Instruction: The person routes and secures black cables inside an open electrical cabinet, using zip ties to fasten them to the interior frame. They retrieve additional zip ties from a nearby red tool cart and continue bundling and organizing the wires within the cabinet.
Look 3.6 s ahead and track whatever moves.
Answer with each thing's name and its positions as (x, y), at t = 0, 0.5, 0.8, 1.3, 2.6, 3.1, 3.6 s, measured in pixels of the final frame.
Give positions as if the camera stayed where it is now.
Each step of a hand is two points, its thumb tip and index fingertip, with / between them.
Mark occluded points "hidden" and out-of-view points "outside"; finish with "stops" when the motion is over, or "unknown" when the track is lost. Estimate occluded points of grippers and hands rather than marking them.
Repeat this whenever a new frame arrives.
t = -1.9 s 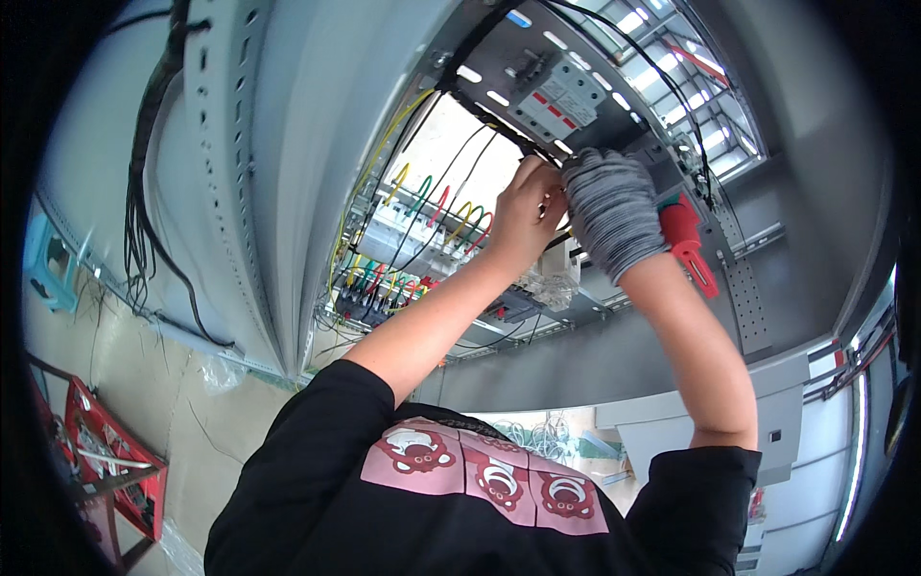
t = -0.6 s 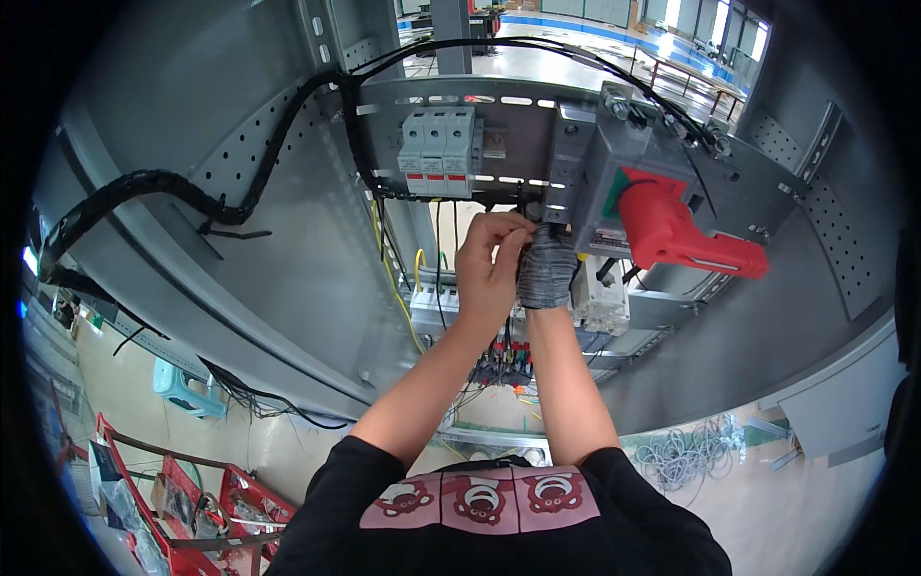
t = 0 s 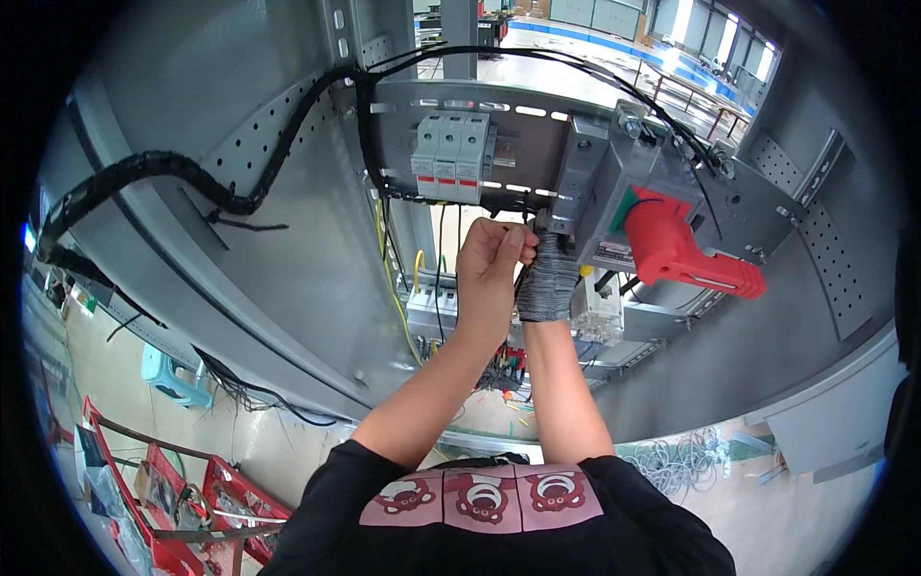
left hand: (519, 231)/(519, 239) (497, 197)/(492, 211) (503, 199)/(503, 198) (502, 195)/(503, 188) (519, 223)/(522, 224) (532, 225)/(531, 218) (530, 220)/(529, 218)
right hand: (547, 221)/(540, 223) (535, 206)/(537, 204) (532, 209)/(537, 203) (532, 196)/(535, 191) (541, 211)/(535, 212) (552, 208)/(549, 207) (546, 211)/(555, 202)

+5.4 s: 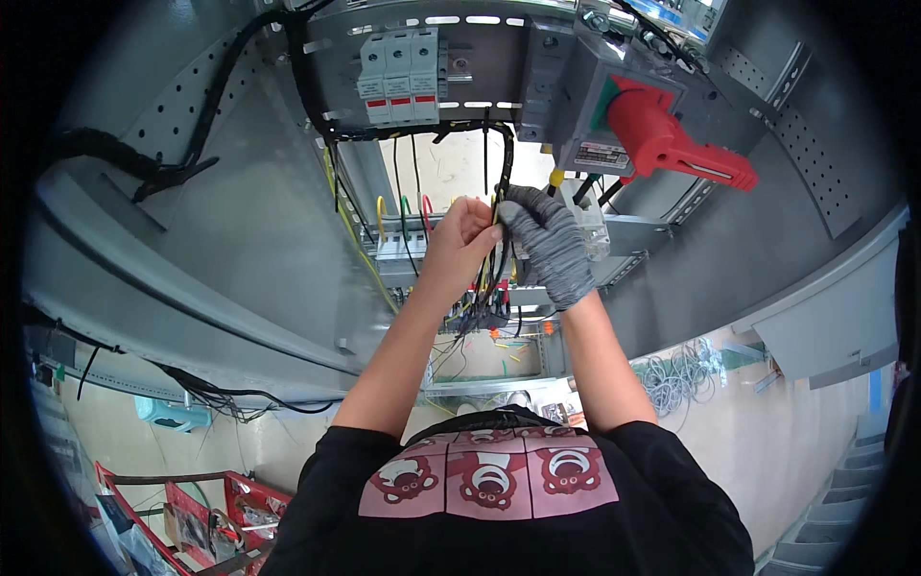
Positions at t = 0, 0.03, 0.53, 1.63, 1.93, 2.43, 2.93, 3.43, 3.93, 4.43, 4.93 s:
black and yellow wire bundle: (499, 216) (498, 213) (490, 224) (497, 225) (491, 228) (493, 207) (498, 242) (488, 222) (494, 235) (499, 228) (517, 229)
black spiral cable wrap: hidden hidden (506, 294) (509, 332) (519, 337) (539, 346) (495, 331) (506, 334) (515, 336) (514, 316) (540, 291)
left hand: (499, 231)/(490, 220) (501, 230)/(492, 217) (486, 209)/(507, 197) (494, 214)/(517, 201) (492, 219)/(499, 210) (511, 271)/(499, 257) (506, 229)/(527, 222) (516, 297)/(496, 297) (502, 209)/(499, 213) (508, 210)/(499, 228) (520, 207)/(514, 222)
right hand: (503, 206)/(501, 197) (502, 205)/(503, 198) (504, 222)/(503, 216) (515, 233)/(512, 221) (508, 234)/(503, 220) (497, 220)/(497, 212) (506, 247)/(497, 234) (485, 229)/(483, 228) (501, 244)/(494, 227) (508, 246)/(500, 233) (551, 224)/(590, 200)

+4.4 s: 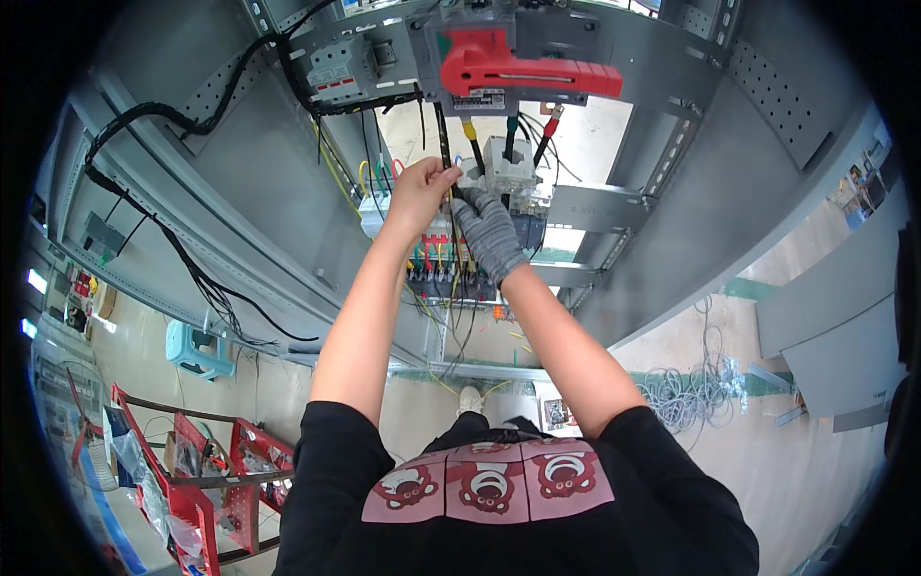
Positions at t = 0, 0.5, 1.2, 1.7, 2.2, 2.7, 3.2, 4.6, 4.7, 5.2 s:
black and yellow wire bundle: (450, 187) (464, 187) (453, 196) (443, 187) (433, 180) (443, 188) (436, 184) (434, 195) stops
black spiral cable wrap: (460, 266) (484, 244) (466, 246) (435, 269) (412, 238) (418, 249) (469, 257) (451, 261) (454, 256) (441, 294)
left hand: (457, 171)/(449, 187) (465, 168)/(462, 181) (445, 183)/(459, 179) (434, 171)/(447, 172) (422, 171)/(420, 174) (428, 184)/(442, 177) (433, 195)/(437, 168) (432, 205)/(432, 187) (436, 204)/(434, 189) (422, 205)/(422, 218)
right hand: (456, 202)/(456, 194) (500, 185)/(538, 164) (495, 194)/(510, 180) (443, 216)/(443, 203) (465, 204)/(454, 188) (457, 203)/(457, 188) (436, 185)/(451, 178) (435, 191)/(435, 185) (433, 192)/(432, 183) (444, 203)/(439, 192)

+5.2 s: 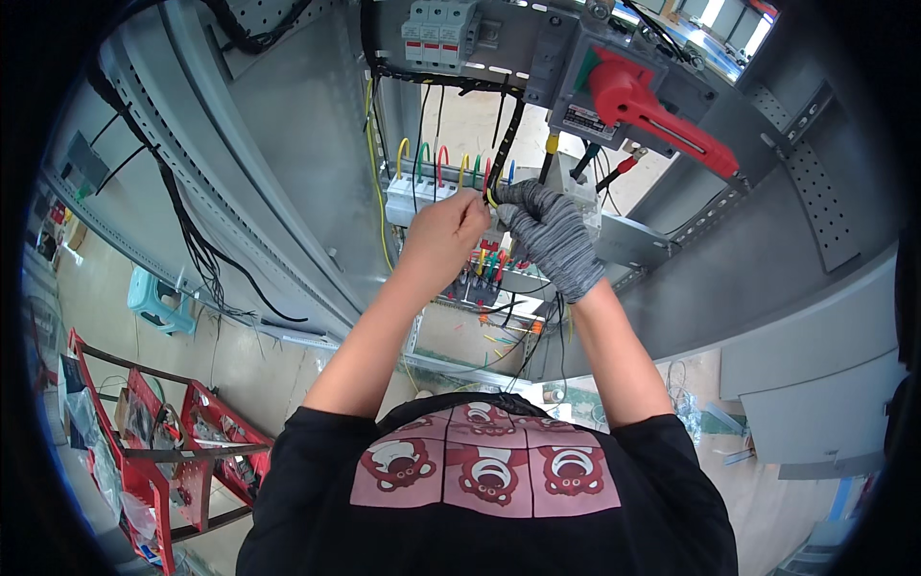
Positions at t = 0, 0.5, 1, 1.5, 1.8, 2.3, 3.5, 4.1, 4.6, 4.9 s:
black and yellow wire bundle: (492, 199) (493, 209) (496, 212) (496, 212) (491, 217) (490, 217) (493, 215) (498, 214) (514, 205) (535, 206)
black spiral cable wrap: (482, 305) (531, 327) (534, 303) (517, 295) (440, 331) (546, 306) (538, 302) hidden hidden hidden
left hand: (482, 206)/(476, 219) (493, 220)/(488, 209) (487, 191)/(510, 176) (480, 205)/(467, 201) (483, 233)/(465, 242) (484, 222)/(485, 200) (490, 222)/(500, 198) (495, 231)/(491, 238) (520, 140)/(516, 143) (526, 171)/(525, 168)
right hand: (503, 210)/(497, 196) (495, 199)/(498, 188) (503, 207)/(491, 192) (496, 204)/(491, 189) (495, 203)/(491, 194) (496, 212)/(495, 197) (504, 220)/(498, 202) (509, 239)/(508, 231) (541, 228)/(547, 217) (560, 221)/(564, 206)

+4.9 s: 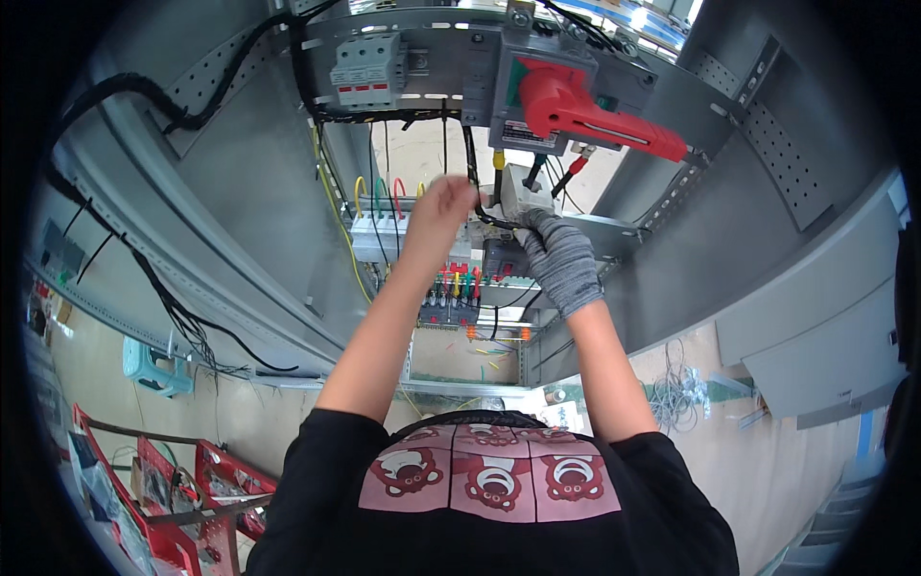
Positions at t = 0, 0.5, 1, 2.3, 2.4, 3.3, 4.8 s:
black and yellow wire bundle: (497, 222) (502, 229) (497, 229) (486, 216) (487, 211) (482, 235) (479, 247)
black spiral cable wrap: hidden hidden hidden (522, 337) (525, 332) (462, 335) (420, 344)
left hand: (480, 190)/(480, 186) (501, 235)/(503, 226) (499, 237)/(492, 232) (474, 196)/(470, 207) (474, 198)/(470, 206) (483, 242)/(484, 251) (477, 252)/(473, 260)
right hand: (523, 232)/(525, 216) (517, 235)/(518, 222) (511, 234)/(511, 217) (513, 228)/(505, 213) (514, 229)/(506, 213) (502, 243)/(494, 231) (494, 266)/(488, 246)

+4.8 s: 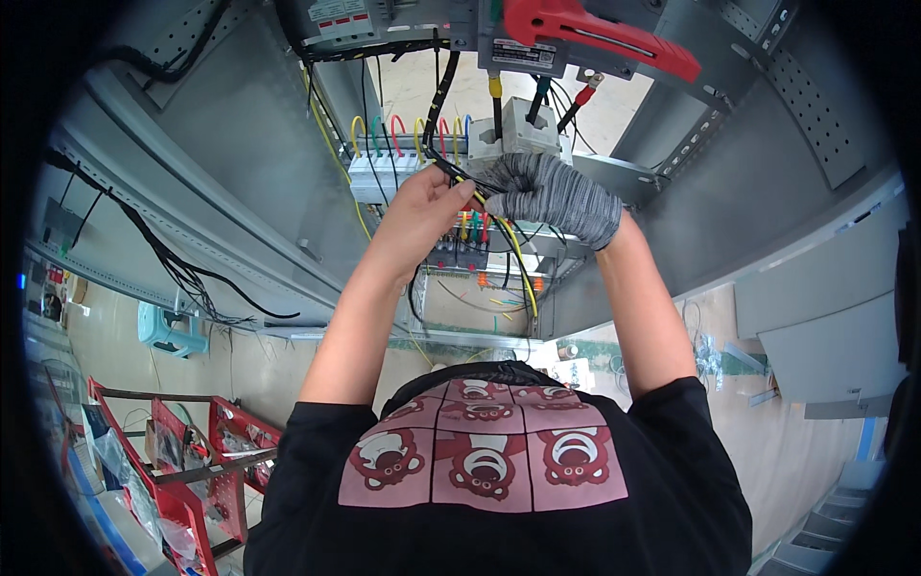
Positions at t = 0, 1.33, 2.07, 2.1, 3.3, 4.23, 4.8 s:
black and yellow wire bundle: (475, 181) (469, 181) (471, 172) (476, 179) (510, 216) (545, 255) (535, 255)
black spiral cable wrap: (413, 285) (447, 256) hidden hidden (468, 285) stops
left hand: (471, 185)/(468, 195) (466, 183)/(473, 173) (458, 185)/(442, 197) (458, 185)/(442, 199) (456, 191)/(462, 189) (537, 349)/(542, 334) (535, 366)/(532, 357)
right hand: (491, 201)/(486, 182) (480, 208)/(477, 192) (480, 178)/(471, 191) (486, 178)/(473, 190) (562, 339)/(551, 341) (591, 341)/(576, 339) (575, 347)/(560, 345)

